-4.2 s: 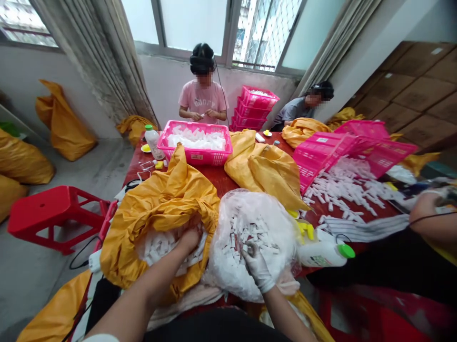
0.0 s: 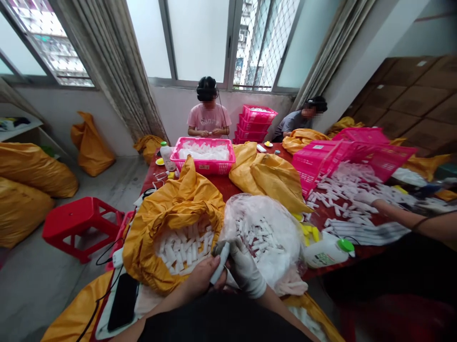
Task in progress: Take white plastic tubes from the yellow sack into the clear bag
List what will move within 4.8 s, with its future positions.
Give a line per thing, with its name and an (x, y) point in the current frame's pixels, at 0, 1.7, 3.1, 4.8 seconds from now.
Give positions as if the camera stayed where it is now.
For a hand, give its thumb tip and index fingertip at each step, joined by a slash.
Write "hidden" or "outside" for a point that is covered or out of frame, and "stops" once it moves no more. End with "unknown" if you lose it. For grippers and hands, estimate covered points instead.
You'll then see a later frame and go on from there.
white plastic tube: hidden (207, 236) (237, 250) hidden
left hand: (219, 255)/(227, 269) (208, 236)/(203, 235) (237, 242)/(241, 257) (209, 251)/(209, 248)

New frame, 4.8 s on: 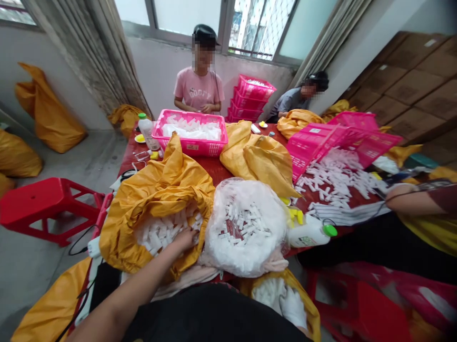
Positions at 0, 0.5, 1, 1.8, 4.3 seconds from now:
white plastic tube: hidden hidden (202, 250) (208, 269) hidden

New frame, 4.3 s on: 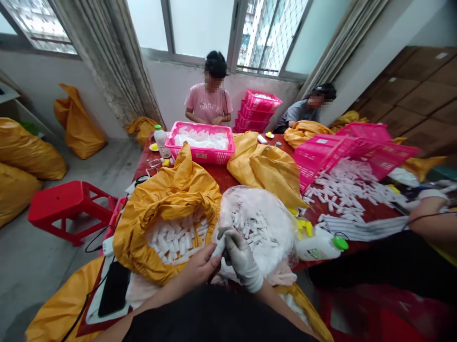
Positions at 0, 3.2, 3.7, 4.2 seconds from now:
right hand: (225, 235)/(223, 235) (222, 260)/(225, 250) unknown

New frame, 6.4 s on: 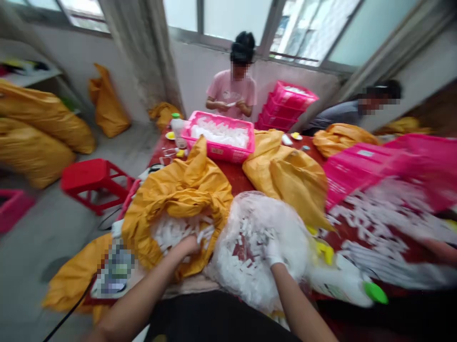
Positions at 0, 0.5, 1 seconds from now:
white plastic tube: hidden (192, 272) (187, 281)
left hand: (203, 244)/(202, 241) (191, 282)/(198, 267) (185, 290)/(195, 287)

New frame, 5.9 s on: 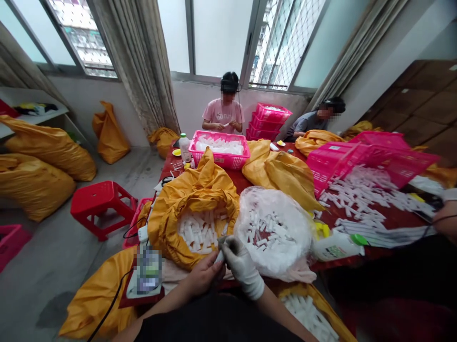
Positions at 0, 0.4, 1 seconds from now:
white plastic tube: (219, 257) (233, 267) (286, 301)
right hand: (224, 241)/(225, 244) (241, 255)/(241, 249) (295, 284)/(292, 283)

